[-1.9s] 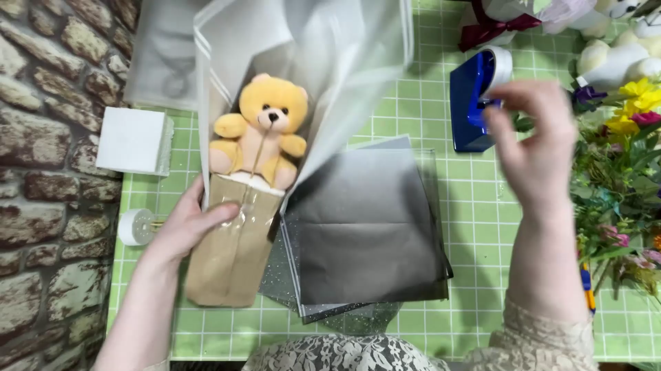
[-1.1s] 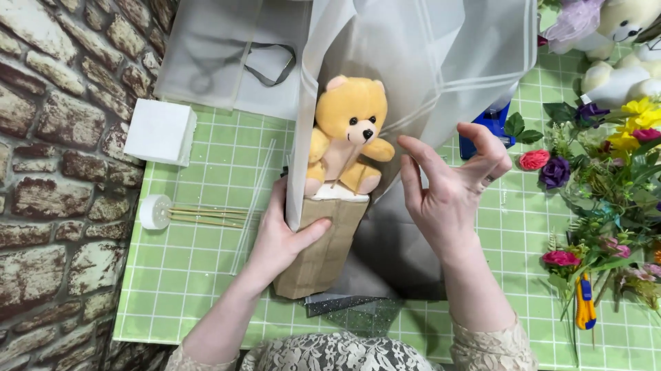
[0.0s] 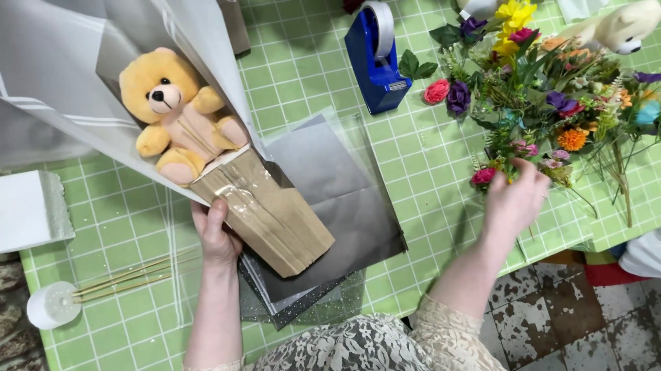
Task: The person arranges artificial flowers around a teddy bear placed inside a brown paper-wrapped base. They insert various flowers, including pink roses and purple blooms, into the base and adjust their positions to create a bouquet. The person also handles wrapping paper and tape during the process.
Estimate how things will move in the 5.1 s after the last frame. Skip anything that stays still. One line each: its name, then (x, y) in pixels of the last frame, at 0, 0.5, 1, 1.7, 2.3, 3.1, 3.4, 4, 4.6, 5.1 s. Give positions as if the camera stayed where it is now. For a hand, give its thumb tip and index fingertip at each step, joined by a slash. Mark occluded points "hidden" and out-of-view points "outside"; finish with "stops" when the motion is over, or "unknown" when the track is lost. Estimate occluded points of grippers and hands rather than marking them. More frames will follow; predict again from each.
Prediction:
teddy bear bouquet with brown base and translucent wrap: (196, 144) (197, 140) (198, 131) (191, 125) stops
pink rose sprig with broad leaves: (485, 179) (456, 136) (455, 91) (540, 74) (409, 80) stops
purple rose with dark green leaves: (561, 103) (561, 103) (561, 103) (561, 103) (561, 103) (548, 97) (598, 112) (512, 92) (438, 105) (438, 105)
blue flower sprig with leaves: (510, 118) (510, 118) (510, 118) (510, 118) (510, 118) (510, 118) (510, 118) (518, 124) (525, 129) (498, 116)
left hand: (220, 202)/(202, 172) (214, 191)/(204, 165) (208, 187)/(216, 160) (204, 187)/(220, 157) (206, 191)/(217, 154) (205, 192)/(217, 153) (204, 191)/(218, 153) (199, 182)/(211, 152) stops
right hand: (501, 174)/(514, 162) (439, 161)/(444, 166) (458, 126)/(461, 110) (476, 121)/(486, 108) (530, 145)/(528, 137) (517, 148)/(526, 138) (550, 152)/(552, 142) (522, 138)/(509, 121) (518, 143)/(534, 132) (487, 134)/(484, 125)

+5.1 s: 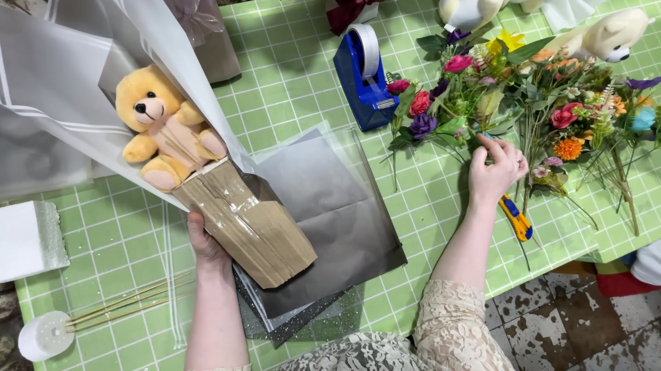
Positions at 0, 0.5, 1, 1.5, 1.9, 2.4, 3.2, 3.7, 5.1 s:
teddy bear bouquet with brown base and translucent wrap: (181, 147) (182, 150) (184, 152) (182, 152) (181, 154) (185, 153) (242, 124) stops
pink rose sprig with pale green fronds: hidden hidden (512, 70) (655, 80) (597, 53) (507, 43) (261, 257) (321, 219) (299, 212)
blue flower sprig with leaves: (491, 129) (484, 144) stops
left hand: (189, 206)/(203, 176) (194, 220)/(209, 180) (194, 220)/(209, 182) (194, 220)/(208, 181) (198, 221)/(203, 180) (208, 229)/(184, 187) (240, 219)/(193, 160) (251, 217)/(197, 162) (255, 215)/(202, 165)
right hand: (481, 147)/(477, 138) (528, 101)/(525, 95) (562, 97)/(562, 104) (572, 110)/(576, 105) (493, 118)/(502, 112) (414, 137)/(425, 130) (233, 190)/(238, 182) (227, 183)/(228, 165) (207, 195)/(203, 197)

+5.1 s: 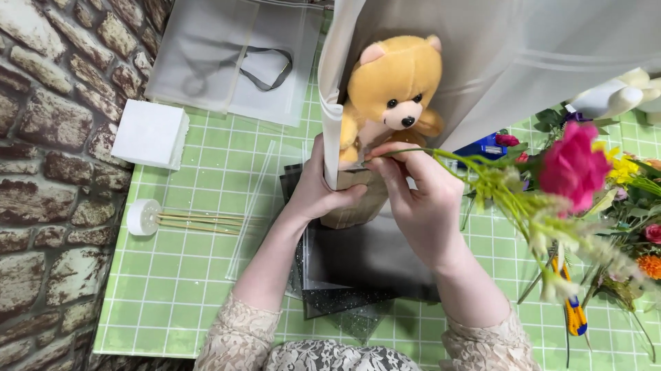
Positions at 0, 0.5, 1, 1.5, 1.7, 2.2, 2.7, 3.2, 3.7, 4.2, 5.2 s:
teddy bear bouquet with brown base and translucent wrap: (393, 115) (395, 122) (358, 125) (339, 125) (327, 127) (335, 125) (340, 127) (337, 127) (346, 125) (366, 125) (386, 110)
purple rose with dark green leaves: (560, 176) (560, 176) (560, 176) (560, 176) (560, 176) (560, 176) (560, 176) outside outside (655, 238) (433, 180)
pink rose sprig with pale green fronds: (566, 177) (512, 155) outside outside stops
blue flower sprig with leaves: (578, 224) (578, 224) (578, 224) (578, 224) (578, 224) (615, 209) (628, 214) stops
left hand: (367, 192)/(344, 134) (364, 193)/(345, 139) (359, 188)/(344, 148) (352, 190)/(334, 137) (338, 194)/(320, 146) (350, 191)/(329, 142) (354, 186)/(333, 141) (348, 189)/(328, 142) (360, 186)/(340, 140) (361, 193)/(346, 149) (364, 194)/(346, 134)
right hand: (378, 154)/(374, 155) (367, 158)/(369, 163) (499, 158)/(499, 143) (531, 198)/(529, 205) (504, 183)/(506, 189) (650, 214)/(639, 215) (537, 214)/(556, 213) (598, 218)/(608, 201) (579, 206)/(584, 198) (442, 201)/(459, 196) (370, 171)/(376, 174)

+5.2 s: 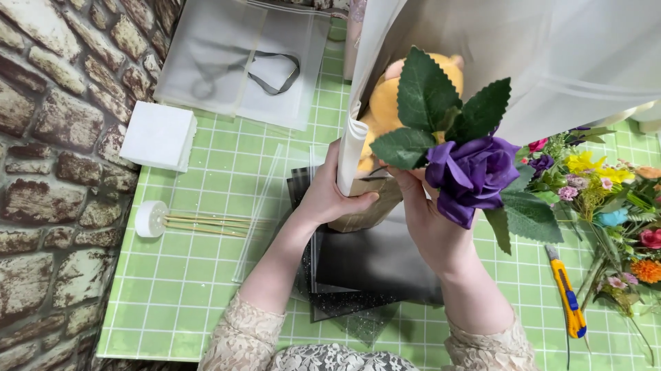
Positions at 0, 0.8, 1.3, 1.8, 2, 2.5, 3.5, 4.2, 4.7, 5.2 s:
teddy bear bouquet with brown base and translucent wrap: (398, 113) (399, 114) (368, 121) (344, 157) (345, 186) (341, 191) (427, 144) (429, 141) (427, 139) (431, 136)
pink rose sprig with broad leaves: (508, 154) (508, 154) (508, 154) (508, 154) (508, 154) (512, 154) (634, 183) (610, 106) (569, 125) (569, 113)
purple rose with dark green leaves: (470, 177) (449, 193) outside (637, 243) stops
small pale pink blossom sprig: (571, 188) (571, 188) (571, 188) (592, 196) (580, 189) (566, 194) stops
left hand: (375, 196)/(357, 137) (375, 197)/(360, 142) (373, 182)/(356, 136) (322, 214)/(325, 186) (320, 234)/(312, 201) (314, 238)/(306, 208) (374, 209)/(356, 148) (376, 207)/(360, 144) stops
right hand: (385, 172)/(391, 175) (389, 172)/(400, 180) (616, 227)/(623, 221) (545, 206)/(570, 196) (577, 216)/(572, 207) (501, 187)/(498, 186) (477, 181)/(488, 180) (424, 174)/(426, 174) (411, 178)/(410, 178) (422, 171)/(419, 173)

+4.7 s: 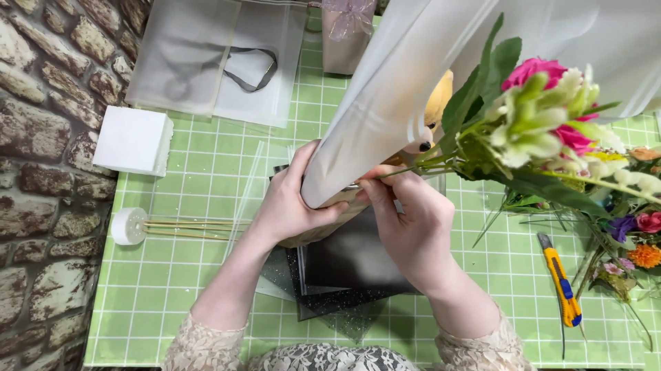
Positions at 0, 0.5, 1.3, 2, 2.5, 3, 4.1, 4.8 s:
pink rose sprig with broad leaves: (532, 113) (532, 101) (525, 83) (588, 175) (576, 204) (583, 184) (473, 135) (421, 148)
right hand: (369, 179)/(368, 178) (380, 170)/(378, 172) (354, 181)/(358, 165) (368, 184)/(371, 184) (374, 175)/(374, 180) (371, 180)/(372, 190) (360, 177)/(361, 192) (352, 179)/(357, 202)

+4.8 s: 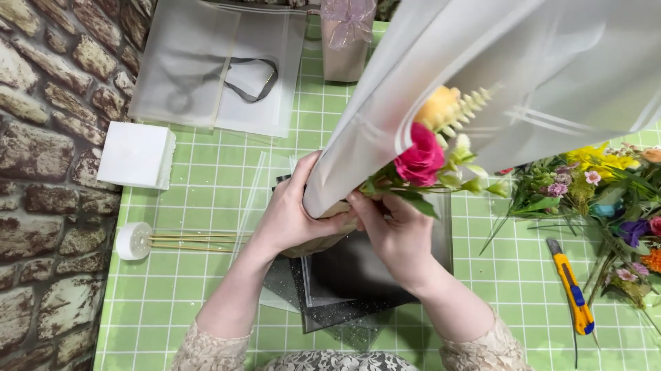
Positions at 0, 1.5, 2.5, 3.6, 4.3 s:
teddy bear bouquet with brown base and translucent wrap: (393, 139) (374, 140) (376, 130) (389, 124) (388, 128)
pink rose sprig with broad leaves: (423, 160) (382, 180) (381, 176) (394, 141) (399, 139)
left hand: (350, 222)/(329, 152) (336, 214)/(311, 152) (342, 205)/(312, 146) (357, 205)/(323, 145) (363, 205)/(334, 153)
right hand: (354, 194)/(360, 216) (397, 212)/(406, 214) (360, 205)/(380, 187) (375, 169)/(372, 170) (348, 182)/(372, 184)

